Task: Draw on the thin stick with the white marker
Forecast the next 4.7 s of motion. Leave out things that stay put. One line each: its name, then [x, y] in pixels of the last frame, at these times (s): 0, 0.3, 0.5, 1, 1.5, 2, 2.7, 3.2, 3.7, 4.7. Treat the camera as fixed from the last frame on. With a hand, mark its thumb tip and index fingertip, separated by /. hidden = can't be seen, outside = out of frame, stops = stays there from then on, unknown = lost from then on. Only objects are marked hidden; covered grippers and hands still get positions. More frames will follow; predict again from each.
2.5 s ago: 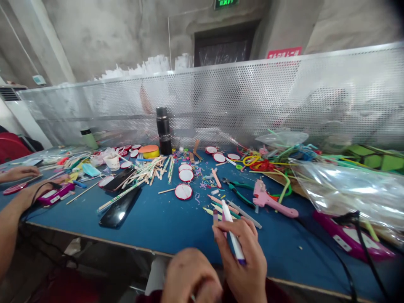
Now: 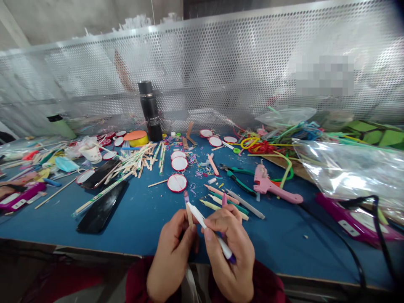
thin wooden stick with purple tip: [189, 210] [188, 210] [188, 210] [188, 210] [188, 211] [187, 211] [189, 211] [189, 212] [189, 211] [181, 206]
left hand: [199, 221]/[202, 230] [198, 220]/[202, 230] [198, 221]/[202, 228] [198, 221]/[202, 229] [198, 222]/[202, 228] [198, 221]/[202, 228] [199, 222]/[200, 232] [199, 223]/[200, 232] [199, 223]/[202, 229] [189, 216]/[193, 220]

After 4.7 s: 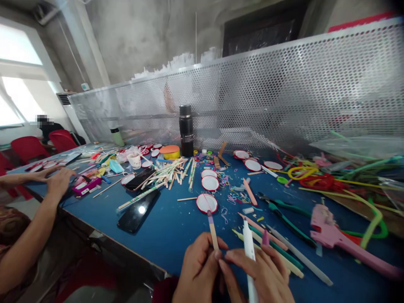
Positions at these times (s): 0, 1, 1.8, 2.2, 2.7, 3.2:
white marker with purple end: hidden [247, 265] [310, 275] [292, 267] [286, 264] [281, 270]
pink marker: hidden [267, 240] [269, 261] stops

